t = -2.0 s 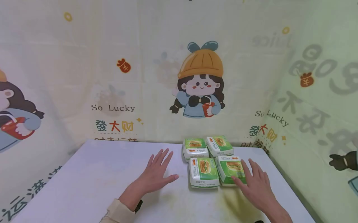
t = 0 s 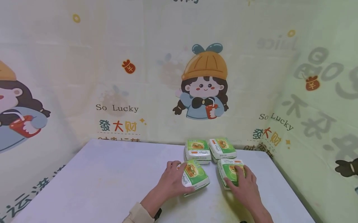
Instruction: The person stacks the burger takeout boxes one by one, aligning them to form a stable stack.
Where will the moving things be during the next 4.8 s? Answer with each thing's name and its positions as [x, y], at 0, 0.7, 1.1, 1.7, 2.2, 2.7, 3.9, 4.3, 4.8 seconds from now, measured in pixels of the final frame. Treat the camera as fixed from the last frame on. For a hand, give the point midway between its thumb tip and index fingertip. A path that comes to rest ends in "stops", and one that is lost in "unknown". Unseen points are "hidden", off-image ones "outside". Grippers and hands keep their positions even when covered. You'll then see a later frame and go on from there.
green and white burger box: [193, 177] [181, 174] [182, 175] [183, 177] [184, 177] [185, 177] [189, 184] [190, 186] [191, 187]
green and white burger box: [232, 173] [232, 173] [233, 174] [225, 179] [230, 181] [228, 182] [228, 182] [228, 182] [227, 178]
left hand: [190, 178] [179, 177] [181, 180] [180, 183] [182, 183] [182, 182] [185, 184] stops
right hand: [231, 174] [232, 174] [234, 176] [228, 181] [236, 183] [228, 185] [237, 186] [238, 183] [236, 179]

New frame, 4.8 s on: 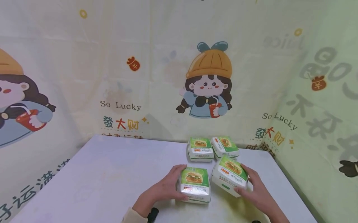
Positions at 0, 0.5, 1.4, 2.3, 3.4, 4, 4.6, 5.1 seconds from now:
green and white burger box: [195, 184] [195, 185] [193, 186] [193, 189] [198, 198] stops
green and white burger box: [230, 176] [226, 172] [215, 176] [209, 178] [204, 180] [201, 181] [200, 179] [199, 177]
right hand: [239, 177] [234, 174] [224, 176] [219, 179] [213, 182] [210, 184] [212, 181] [223, 169]

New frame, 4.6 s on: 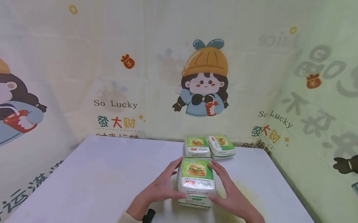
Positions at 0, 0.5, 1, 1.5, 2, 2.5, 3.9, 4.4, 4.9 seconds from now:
green and white burger box: [222, 146] [222, 146] [222, 146] [222, 146] [221, 146] [221, 146] [221, 143] [223, 139] [225, 139]
right hand: [209, 181] [219, 168] [229, 158] [230, 154] [230, 150] [227, 148] [227, 144] [231, 141] [233, 141]

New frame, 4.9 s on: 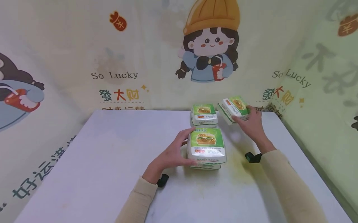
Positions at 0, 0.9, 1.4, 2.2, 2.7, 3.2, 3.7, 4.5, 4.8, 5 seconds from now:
green and white burger box: [206, 146] [206, 146] [206, 146] [207, 147] [208, 149] [207, 155] [207, 155] [208, 159] stops
green and white burger box: [234, 109] [235, 107] [232, 108] [224, 116] [218, 129] [213, 135] stops
left hand: [196, 146] [196, 147] [196, 143] [196, 142] [197, 142] [195, 142] [196, 141] [193, 141] [195, 137] [197, 135]
right hand: [243, 110] [245, 108] [243, 109] [238, 119] [232, 130] [226, 137] [225, 136] [225, 135] [226, 128] [232, 114]

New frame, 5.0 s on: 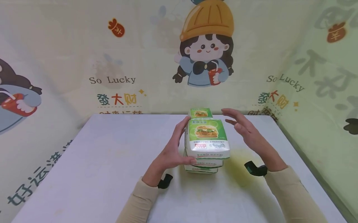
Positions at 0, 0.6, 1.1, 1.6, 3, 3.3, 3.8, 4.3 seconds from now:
green and white burger box: [201, 114] [201, 114] [201, 114] [200, 114] [209, 119] [216, 124] [228, 134] [231, 136]
right hand: [227, 117] [221, 112] [213, 116] [207, 117] [215, 127] [220, 130] [226, 137] [231, 136]

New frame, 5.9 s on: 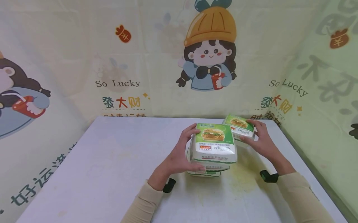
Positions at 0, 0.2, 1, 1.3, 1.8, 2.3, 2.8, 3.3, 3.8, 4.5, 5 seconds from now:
green and white burger box: [209, 166] [209, 166] [204, 161] [204, 161] [204, 161] [204, 161] [203, 161] [204, 162] [205, 162] stops
green and white burger box: [214, 143] [213, 143] [214, 144] [213, 143] [212, 142] [212, 145] [211, 150] stops
green and white burger box: [239, 128] [239, 128] [241, 126] [247, 123] [249, 113] [230, 119] [218, 124] [215, 123] stops
left hand: [202, 151] [201, 152] [200, 147] [200, 146] [200, 145] [200, 144] [201, 146] [201, 146] [200, 146] [197, 144] [197, 143]
right hand: [245, 129] [245, 129] [248, 127] [256, 121] [260, 110] [240, 116] [226, 127] [224, 138] [226, 138] [226, 133] [227, 133]

